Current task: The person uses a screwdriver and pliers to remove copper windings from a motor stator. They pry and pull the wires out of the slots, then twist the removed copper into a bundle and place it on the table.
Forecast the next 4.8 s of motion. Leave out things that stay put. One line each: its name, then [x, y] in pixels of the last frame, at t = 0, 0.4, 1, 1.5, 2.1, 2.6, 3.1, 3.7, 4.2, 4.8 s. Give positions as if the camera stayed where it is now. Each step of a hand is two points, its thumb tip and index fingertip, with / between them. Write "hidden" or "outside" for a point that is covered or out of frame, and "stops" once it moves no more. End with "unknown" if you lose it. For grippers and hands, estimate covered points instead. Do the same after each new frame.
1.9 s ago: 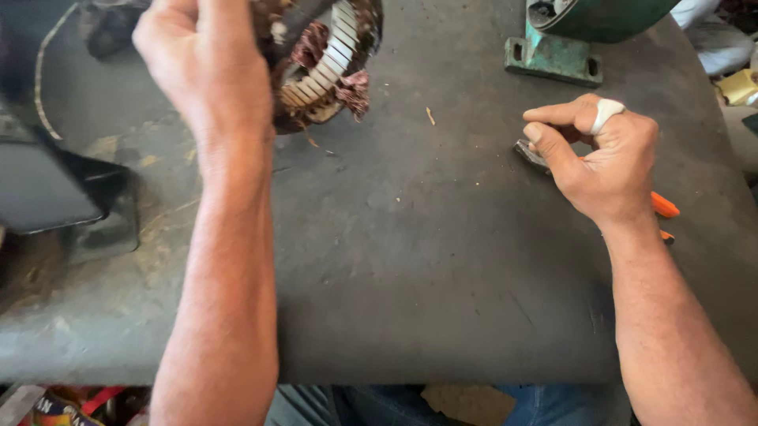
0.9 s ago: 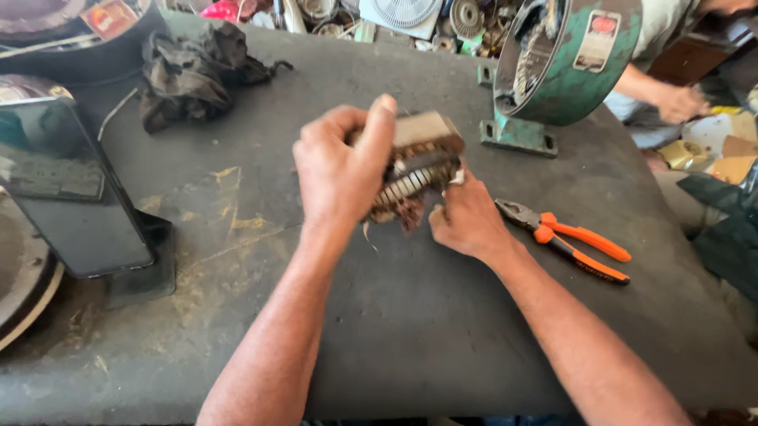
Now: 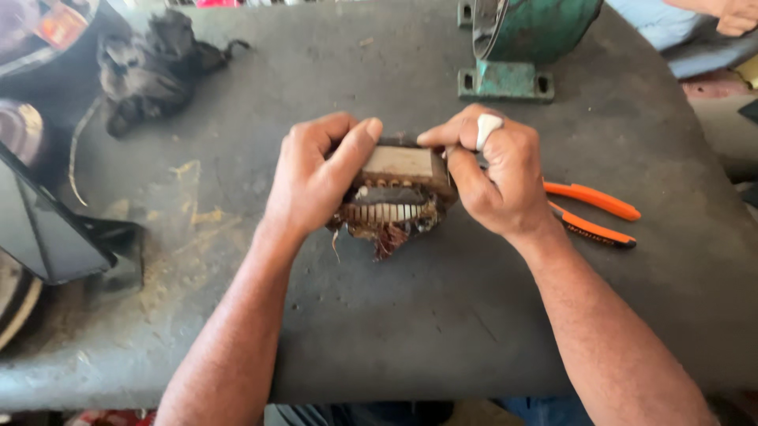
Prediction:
motor stator with copper windings: [391, 189] [390, 188] [378, 184] [385, 188] [378, 194] [381, 195] [364, 198] [368, 192] [366, 196] [366, 200]
small yellow screwdriver: hidden hidden hidden [567, 55] [571, 84] [557, 104] [476, 258] [429, 236] [429, 241] [416, 242]
left hand: [371, 125]/[357, 156] [368, 125]/[352, 152] [356, 119]/[353, 141] [365, 124]/[358, 140] [360, 126]/[351, 124] [396, 189]/[388, 142] [386, 192]/[391, 141] [390, 176]/[394, 146] [390, 176]/[392, 143] [385, 180]/[392, 148]
right hand: [461, 146]/[431, 141] [462, 149]/[429, 139] [703, 46]/[726, 30] [538, 103]/[593, 33] [551, 88]/[571, 72] [555, 106]/[579, 89] [468, 259]/[463, 234] [421, 246]/[416, 225] [409, 247]/[407, 222] [407, 247]/[399, 224]

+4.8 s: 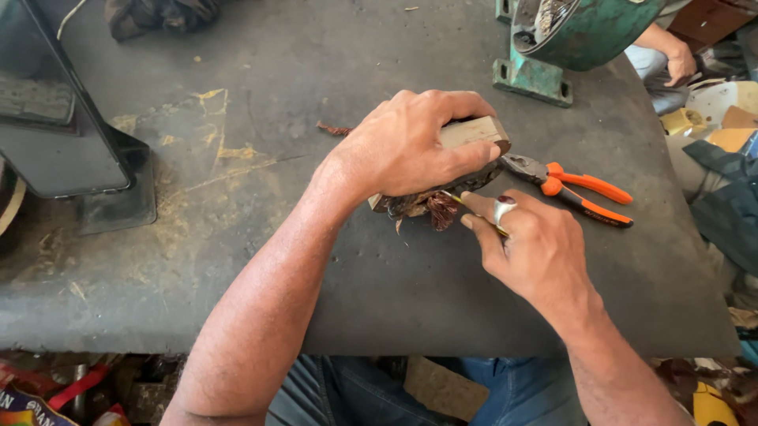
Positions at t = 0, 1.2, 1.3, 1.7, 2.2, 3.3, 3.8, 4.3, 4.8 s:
motor stator with copper windings: [450, 166] [441, 165] [442, 164] [441, 161] [423, 155] [420, 151] [456, 174] [449, 173] [449, 175]
small yellow screwdriver: [480, 215] [447, 201] [447, 200] [453, 207] [447, 198] [454, 197] [456, 208] [485, 244] [448, 213]
left hand: [488, 149]/[483, 121] [488, 141]/[482, 117] [485, 139]/[479, 115] [481, 135]/[478, 108] [456, 104]/[458, 101] [448, 94]/[455, 88] [502, 159]/[497, 126] [493, 155]/[490, 120] [492, 156]/[489, 125]
right hand: [466, 220]/[463, 196] [464, 212]/[486, 246] [463, 209]/[483, 241] [465, 225]/[464, 205] [477, 224]/[457, 199] [461, 206]/[458, 190] [469, 234]/[465, 208] [464, 234]/[458, 210] [466, 236]/[458, 215]

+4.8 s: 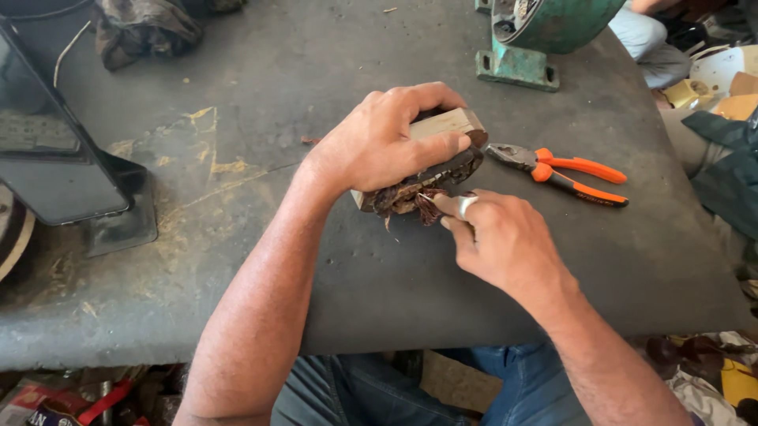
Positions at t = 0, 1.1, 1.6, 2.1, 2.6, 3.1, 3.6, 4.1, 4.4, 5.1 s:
motor stator with copper windings: [424, 162] [404, 147] [403, 148] [401, 145] [397, 139] [398, 147] [403, 147] [399, 146] [393, 146] [397, 163]
small yellow screwdriver: [431, 200] [447, 215] [443, 217] [445, 216] [409, 209] [424, 191] [420, 196] [414, 195] [413, 195] [505, 174]
left hand: [462, 139]/[459, 110] [422, 101]/[434, 93] [423, 104]/[435, 94] [420, 98]/[430, 92] [407, 85]/[424, 83] [420, 94]/[429, 91] [425, 100]/[432, 90] [419, 95]/[428, 91] [407, 90]/[421, 88] [424, 122]/[427, 101]
right hand: [451, 221]/[441, 201] [449, 224]/[425, 196] [434, 220]/[429, 196] [433, 217]/[428, 193] [421, 218]/[388, 195] [444, 208]/[433, 182] [439, 218]/[431, 194] [434, 219]/[421, 193] [429, 220]/[418, 194] [495, 177]/[494, 156]

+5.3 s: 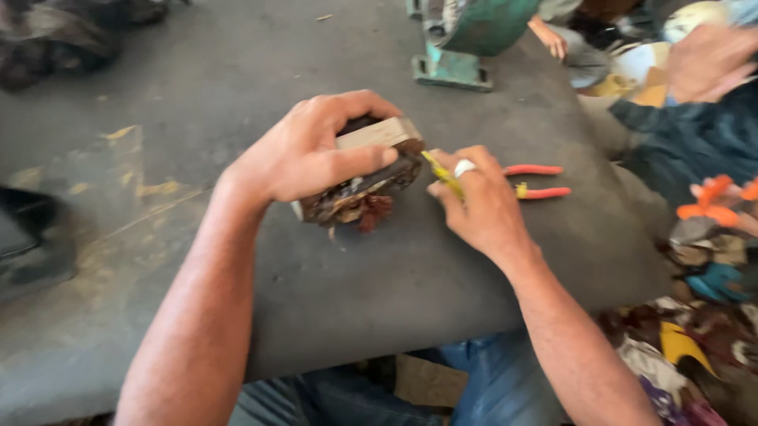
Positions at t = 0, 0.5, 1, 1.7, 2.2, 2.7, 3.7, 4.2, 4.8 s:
motor stator with copper windings: [361, 173] [355, 177] [376, 195] [360, 170] [360, 168] [365, 175] [365, 177] [365, 170] [365, 177]
small yellow screwdriver: [443, 174] [412, 197] stops
red-handled pliers: [521, 181] [490, 188] [426, 292] [375, 263] [587, 276] [382, 250] [393, 257] [389, 266] [399, 247]
left hand: [385, 158]/[391, 124] [389, 151]/[401, 117] [419, 176]/[436, 149] [383, 114]/[399, 112] [385, 116]/[401, 117] [401, 142]/[412, 129] [397, 140]/[411, 128] [389, 122]/[404, 119] [395, 142]/[411, 129]
right hand: [443, 185]/[439, 154] [506, 217]/[523, 203] [468, 322]/[453, 325] [387, 299]/[382, 289] [581, 316]/[578, 300] [430, 258]/[412, 267] [439, 281]/[430, 288] [409, 309]/[422, 296] [445, 262]/[429, 268]

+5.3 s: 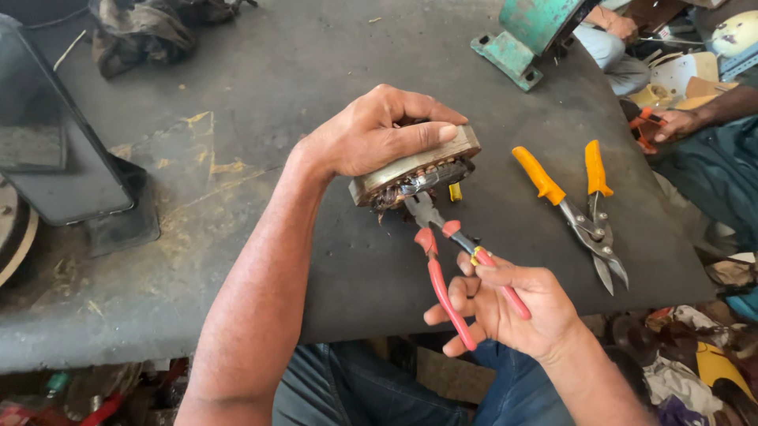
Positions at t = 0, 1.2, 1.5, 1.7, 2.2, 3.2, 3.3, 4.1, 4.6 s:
red-handled pliers: [443, 241] [440, 236] [445, 230] [438, 239] [432, 256] [524, 200] [526, 206] stops
left hand: [452, 134]/[463, 124] [439, 117]/[452, 116] [432, 112]/[444, 114] [426, 113]/[438, 115] [439, 111]/[449, 113] [423, 103]/[412, 138] [422, 104]/[412, 141] [422, 102]/[417, 139] [417, 108]/[409, 133]
right hand: [492, 260]/[468, 271] [463, 282]/[469, 258] [472, 272]/[473, 255] [454, 282]/[464, 254] [449, 277]/[437, 251] [503, 236]/[516, 214] [458, 222]/[467, 201] [405, 187]/[407, 173] [666, 264]/[664, 263]

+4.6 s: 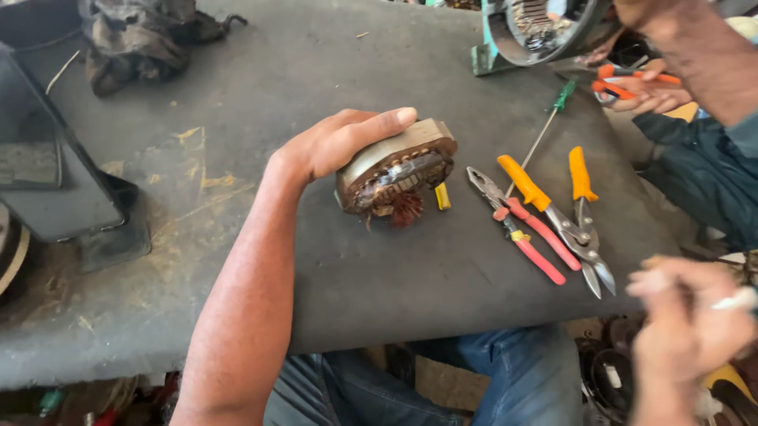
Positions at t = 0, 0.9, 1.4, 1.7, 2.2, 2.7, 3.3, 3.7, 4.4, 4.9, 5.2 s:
motor stator with copper windings: [396, 168] [387, 172] [374, 177] [369, 176] [374, 177] [396, 169] [399, 174] [395, 175] [391, 173] [398, 176] [396, 177]
red-handled pliers: [510, 214] [510, 214] [510, 214] [510, 214] [510, 214] [483, 189] [513, 154] [518, 173] stops
yellow-handled tin snips: [568, 219] [568, 219] [568, 219] [568, 219] [568, 219] [568, 219] [568, 219] [568, 219] [568, 219] [552, 228] [548, 215]
long green-handled screwdriver: [545, 128] [545, 128] [545, 128] [545, 128] [545, 128] [545, 128] [545, 128] [564, 167] [560, 178] [596, 177] [596, 177]
small tan slot wedge: [653, 262] [563, 201] [563, 201] [563, 201] [563, 201] [563, 201] [563, 201] [563, 201] [563, 201] hidden hidden
left hand: [403, 117]/[399, 141] [384, 120]/[391, 145] [371, 123]/[371, 146] [365, 120]/[370, 151] [370, 122]/[378, 151] [395, 116]/[396, 149] [405, 119]/[402, 150] [400, 121]/[398, 155] [393, 118]/[396, 142] [399, 122]/[399, 153] [399, 125]/[400, 155]
right hand: [651, 262]/[649, 261] [491, 231]/[531, 185] outside [674, 250]/outside [633, 249]/[625, 243] [468, 232]/[468, 204] [477, 171]/[488, 138] [617, 197]/[627, 175] [608, 182]/[604, 173] [554, 242]/[583, 192] [555, 242]/[568, 193]

